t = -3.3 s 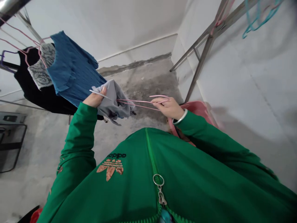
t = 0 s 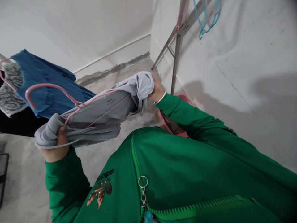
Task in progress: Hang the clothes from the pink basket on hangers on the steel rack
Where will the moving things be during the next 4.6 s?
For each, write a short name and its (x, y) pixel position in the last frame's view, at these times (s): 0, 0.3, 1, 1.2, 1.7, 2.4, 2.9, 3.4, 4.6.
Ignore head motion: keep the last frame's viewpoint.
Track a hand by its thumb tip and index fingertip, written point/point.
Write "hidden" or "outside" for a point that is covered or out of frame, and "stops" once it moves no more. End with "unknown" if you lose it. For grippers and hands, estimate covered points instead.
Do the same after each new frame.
light grey shirt: (100, 115) (104, 119) (118, 108) (124, 106) (130, 106) (126, 111) (123, 108) (119, 109) (120, 108)
pink hanger: (81, 107) (90, 108) (103, 93) (112, 91) (120, 90) (118, 92) (111, 96) (93, 93) (96, 92)
right hand: (139, 92)/(137, 83) (132, 94)/(127, 92) (142, 82)/(141, 79) (149, 83)/(148, 81) (153, 85)/(151, 75) (155, 88)/(153, 74) (146, 90)/(144, 73) (152, 71)/(154, 58) (140, 83)/(140, 82)

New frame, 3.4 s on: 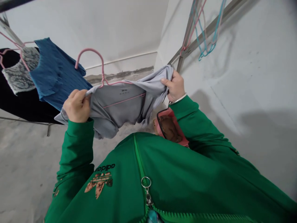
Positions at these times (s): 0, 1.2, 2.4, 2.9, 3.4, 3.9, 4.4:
pink hanger: (106, 86) (110, 85) (118, 89) (118, 90) (114, 92) (121, 89) (121, 85)
left hand: (89, 94)/(91, 96) (93, 98)/(94, 99) (100, 101)/(103, 101) (96, 101)/(100, 101) (99, 107)/(97, 98) (100, 100)/(98, 100) (97, 96)/(97, 98)
right hand: (160, 77)/(163, 67) (151, 84)/(149, 84) (151, 90)/(154, 93) (154, 89)/(154, 91) (156, 86)/(154, 87) (161, 87)/(158, 88) (150, 89)/(158, 84)

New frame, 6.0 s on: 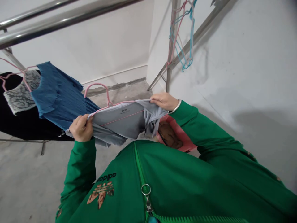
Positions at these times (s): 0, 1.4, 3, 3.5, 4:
light grey shirt: (123, 122) (97, 103) (83, 95) stops
pink hanger: (110, 106) (48, 58) stops
left hand: (92, 116)/(92, 117) (118, 146)/(119, 140) (118, 154)/(122, 151) (136, 145)/(138, 143) (139, 153)/(140, 153)
right hand: (150, 101)/(149, 104) (95, 87)/(96, 88) (124, 126)/(124, 124) (170, 138)/(172, 139) (161, 134)/(162, 133)

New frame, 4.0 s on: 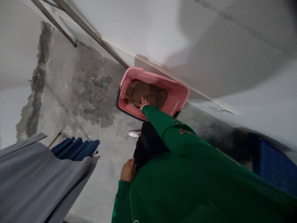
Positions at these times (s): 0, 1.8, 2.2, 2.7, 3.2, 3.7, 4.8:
khaki garment: (146, 95) outside outside outside outside outside outside
left hand: (134, 165)/(135, 159) outside outside outside outside outside outside
right hand: (138, 108)/(139, 106) outside outside outside outside unknown

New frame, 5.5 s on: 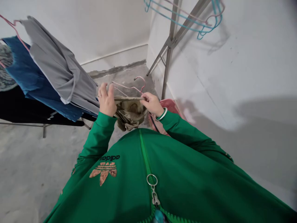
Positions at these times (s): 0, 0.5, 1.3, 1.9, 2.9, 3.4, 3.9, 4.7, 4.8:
khaki garment: (130, 113) (138, 111) (122, 111) (140, 112) (133, 112) (135, 111) (135, 111) (126, 106) (126, 105)
pale pink hanger: (135, 90) (145, 85) (156, 108) (152, 102) (133, 95) (135, 95) (130, 97) (109, 95) (110, 94)
left hand: (113, 102)/(117, 91) (124, 110)/(124, 109) (117, 92)/(114, 95) (134, 104)/(132, 106) (118, 104)/(114, 107) (120, 102)/(119, 103) (121, 98)/(117, 101) (109, 97)/(108, 100) (110, 96)/(108, 99)
right hand: (141, 102)/(141, 101) (147, 97)/(148, 96) (167, 111)/(159, 109) (150, 100)/(145, 100) (156, 100)/(171, 88) (158, 104)/(163, 90) (158, 108)/(157, 95) (158, 106)/(154, 100) (160, 103)/(157, 96)

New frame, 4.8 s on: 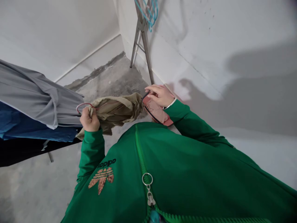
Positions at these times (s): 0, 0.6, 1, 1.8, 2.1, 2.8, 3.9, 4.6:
khaki garment: (114, 111) (120, 114) (126, 114) (128, 108) (128, 108) (131, 108) (125, 107) (129, 109)
pale pink hanger: (91, 108) (102, 108) (114, 110) (126, 93) (130, 91) (124, 92) (107, 101) (115, 94)
left hand: (94, 108)/(93, 111) (104, 108)/(103, 110) (113, 109)/(112, 112) (101, 115)/(99, 105) (97, 115)/(98, 114) (114, 108)/(110, 110) (102, 111)/(98, 114) (106, 106)/(103, 102)
right hand: (146, 98)/(142, 92) (138, 106)/(136, 103) (131, 106)/(133, 107) (143, 93)/(141, 97) (145, 93)/(144, 97) (139, 93)/(140, 97) (150, 88)/(148, 78) (142, 93)/(140, 93)

